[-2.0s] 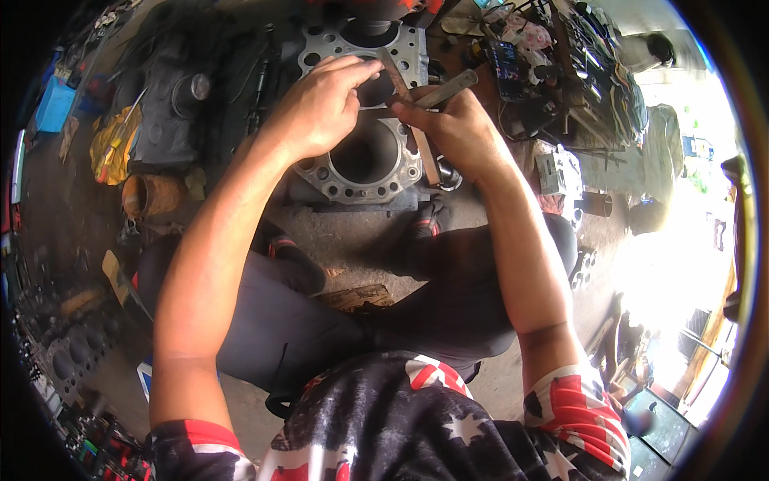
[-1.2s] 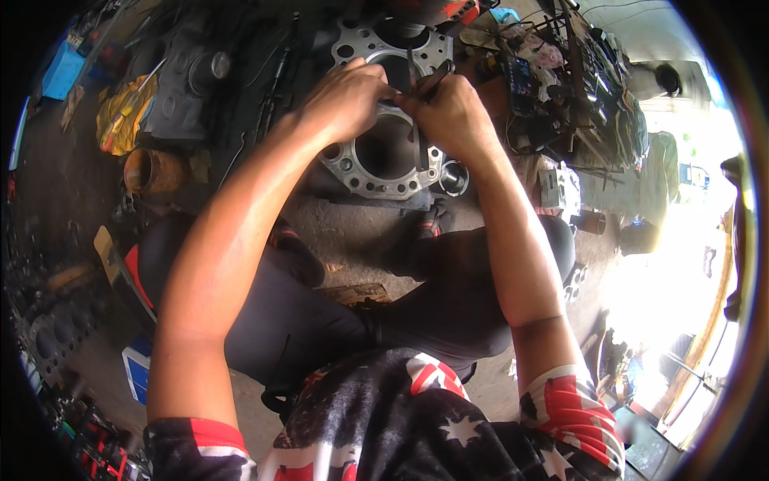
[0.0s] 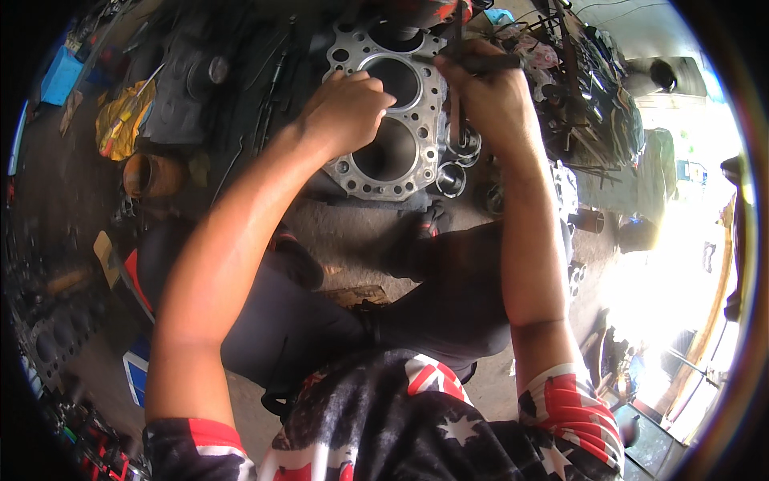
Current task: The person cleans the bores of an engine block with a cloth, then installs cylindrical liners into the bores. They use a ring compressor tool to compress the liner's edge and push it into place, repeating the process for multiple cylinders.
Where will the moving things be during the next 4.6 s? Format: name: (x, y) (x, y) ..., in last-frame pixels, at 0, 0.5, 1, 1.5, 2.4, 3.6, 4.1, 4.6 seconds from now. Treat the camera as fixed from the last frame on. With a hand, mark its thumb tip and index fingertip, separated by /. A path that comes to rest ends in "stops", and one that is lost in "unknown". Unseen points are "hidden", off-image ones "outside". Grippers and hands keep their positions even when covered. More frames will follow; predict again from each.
metal feeler gauge with fanned blades: (457, 65) (453, 91) (396, 90) (389, 91) (394, 107) (470, 117) (566, 114) (440, 146)
left hand: (375, 109)/(385, 101) (376, 103)/(377, 79) (366, 106)/(360, 81) (368, 106)/(356, 90) (371, 130)/(359, 114) (347, 136)/(383, 105) (387, 138)/(408, 102) (424, 157)/(428, 152)
right hand: (437, 65)/(445, 70) (438, 94)/(445, 82) (404, 101)/(398, 80) (400, 99)/(394, 82) (406, 117)/(400, 100) (478, 153)/(461, 121) (540, 102)/(540, 84) (434, 151)/(449, 96)

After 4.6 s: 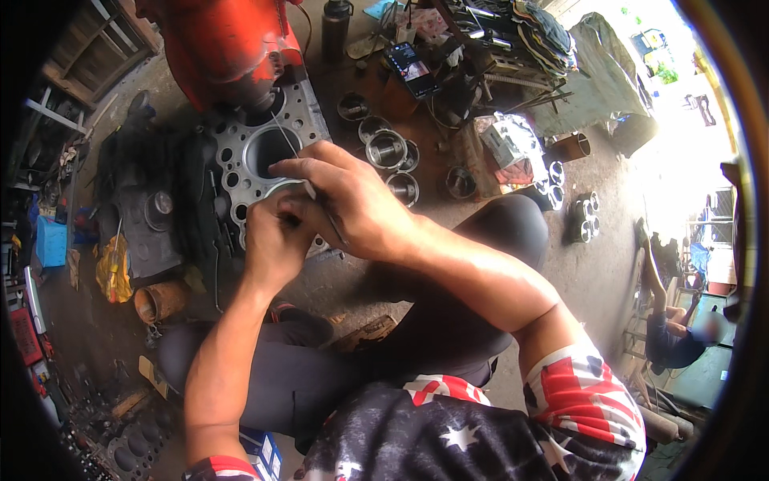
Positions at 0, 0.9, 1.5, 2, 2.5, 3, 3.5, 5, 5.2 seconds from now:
metal feeler gauge with fanned blades: (312, 195) (105, 157) (177, 131) (211, 123) (219, 128) stops
metal piston: (386, 149) (389, 129) (261, 131) (265, 137) (269, 146) stops
left hand: (313, 208)/(316, 200) (124, 154)/(127, 139) (219, 137)/(204, 162) (249, 141)/(233, 154) (254, 140)/(248, 135) (255, 139)/(252, 145) stops
right hand: (298, 208)/(281, 157) (402, 159)/(386, 104) (282, 155)/(249, 93) (284, 158)/(253, 99) (285, 167)/(244, 108) stops

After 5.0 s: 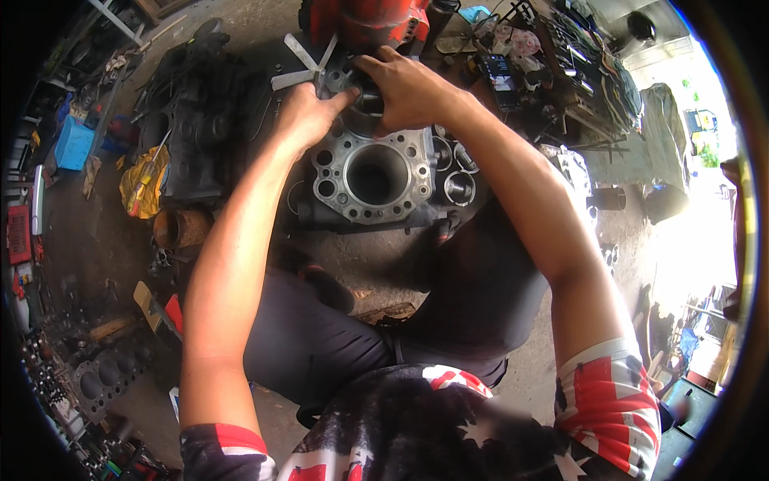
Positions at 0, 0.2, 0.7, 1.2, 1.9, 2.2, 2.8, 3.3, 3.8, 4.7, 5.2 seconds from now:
metal feeler gauge with fanned blades: (317, 72) (317, 74) (268, 65) (194, 67) (365, 88) (379, 110) (408, 126) (421, 125) (402, 131) (402, 117) (413, 104)
metal piston: (367, 107) (366, 107) (387, 87) (510, 134) (465, 146) (451, 140) (465, 141) stops
left hand: (356, 93)/(346, 97) (354, 96)/(345, 97) (309, 73)/(285, 97) (211, 83)/(216, 93) (364, 113)/(356, 95) (380, 136)/(373, 121) (403, 150)/(395, 138) (409, 141)/(405, 122) (387, 129)/(394, 136) (310, 87)/(319, 92) (318, 81)/(332, 105)
right hand: (383, 128)/(357, 60) (381, 130)/(356, 60) (406, 117)/(385, 40) (510, 166)/(518, 102) (457, 174)/(474, 130) (445, 170)/(455, 125) (420, 159)/(425, 104) (441, 128)/(419, 106) (407, 135)/(399, 123) (409, 111)/(390, 112) (404, 108)/(398, 108)

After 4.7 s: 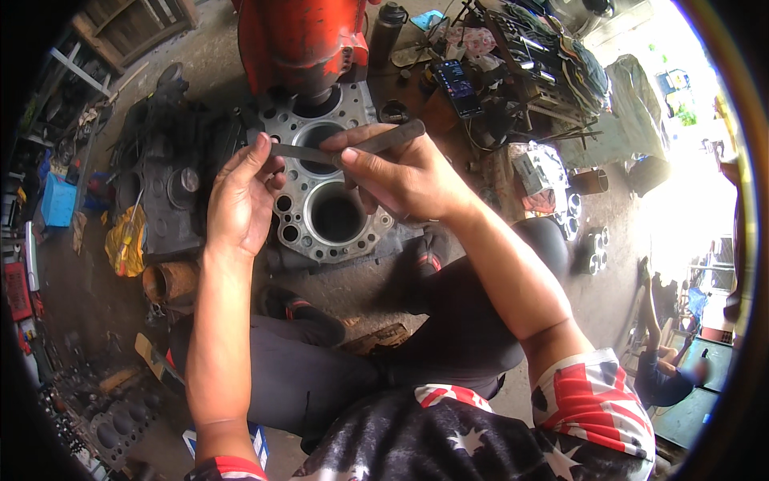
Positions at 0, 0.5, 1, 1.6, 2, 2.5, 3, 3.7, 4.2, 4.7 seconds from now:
metal feeler gauge with fanned blades: (345, 156) (360, 136) (361, 135) (356, 137) (343, 146) (339, 140) (341, 134) (414, 87) (396, 119) (406, 119)
left hand: (253, 142)/(264, 143) (261, 132)/(282, 150) (294, 156)/(291, 159) (305, 179)/(312, 152) (313, 181)/(321, 164) (313, 178)/(322, 165) (314, 176)/(324, 162) (312, 193)/(305, 173) (319, 192)/(311, 177) (320, 193)/(313, 178)
right hand: (345, 153)/(330, 154) (349, 143)/(347, 142) (348, 141)/(361, 149) (343, 144)/(364, 158) (332, 158)/(355, 161) (325, 152)/(353, 162) (332, 145)/(356, 158) (395, 90)/(396, 83) (383, 127)/(384, 118) (392, 124)/(390, 107)

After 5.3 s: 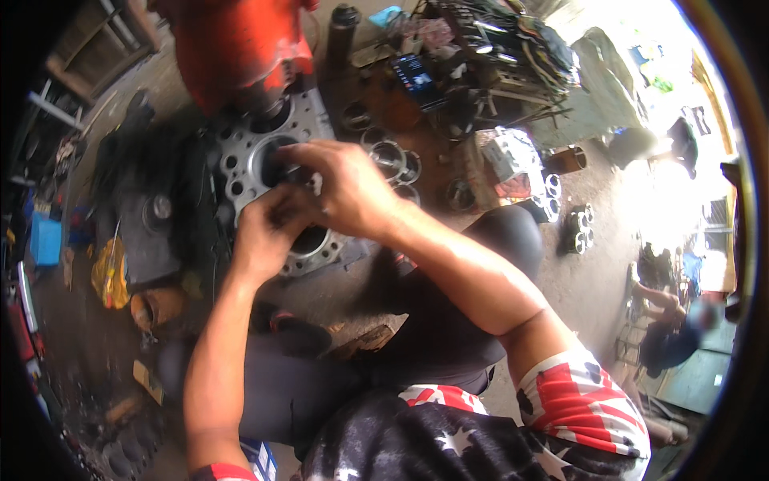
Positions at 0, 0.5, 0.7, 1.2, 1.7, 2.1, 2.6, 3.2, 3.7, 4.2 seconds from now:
metal feeler gauge with fanned blades: (305, 183) (216, 171) (214, 173) (208, 179) (187, 178) (202, 179) (263, 207) (285, 219) stops
thin metal piston ring: hidden hidden hidden hidden (273, 174) (287, 169) (525, 124) (490, 121) (478, 110) (478, 110)
left hand: (307, 214)/(303, 201) (225, 173)/(226, 165) (226, 177)/(226, 170) (218, 185)/(218, 176) (202, 184)/(200, 174) (213, 182)/(211, 171) (266, 233)/(262, 217) (272, 246)/(266, 231) (280, 244)/(270, 226) (285, 243)/(273, 223)
right hand: (294, 192)/(283, 149) (259, 203)/(262, 189) (256, 198)/(262, 189) (260, 192)/(267, 188) (246, 171)/(266, 174) (267, 132)/(293, 144) (526, 112)/(515, 120) (457, 127)/(463, 123) (403, 150)/(414, 148) (390, 154)/(400, 156)

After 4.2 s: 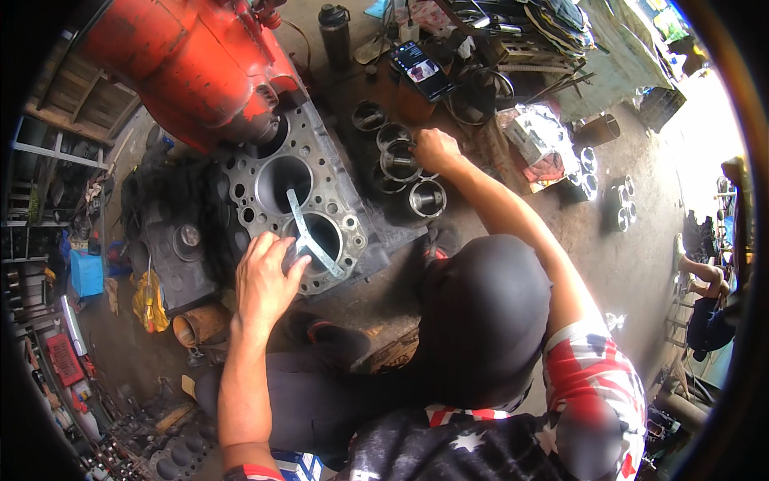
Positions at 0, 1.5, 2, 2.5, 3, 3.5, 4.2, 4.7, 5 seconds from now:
metal feeler gauge with fanned blades: (304, 239) (308, 240) (316, 250) (333, 261) (335, 254) (351, 245) (331, 250) stops
metal piston: (400, 161) (461, 193) (454, 190) stops
metal piston: (427, 198) (427, 198) (416, 205) (415, 205) (420, 205) (421, 204) (424, 195) (305, 299) (218, 278)
left hand: (304, 260)/(290, 242) (310, 260)/(298, 239) (306, 261)/(304, 247) (321, 267)/(324, 255) (325, 261)/(328, 249) (333, 264)/(338, 246) (319, 258)/(302, 213) (381, 232)/(313, 106) (311, 236)/(243, 140)
right hand: (410, 150)/(421, 149) (471, 178)/(467, 176) (426, 208)/(428, 208) (416, 213)/(425, 220) (429, 224)/(431, 218) (424, 219)/(427, 216) (439, 197)/(436, 195) (384, 169)/(366, 166) (278, 194)/(278, 202)

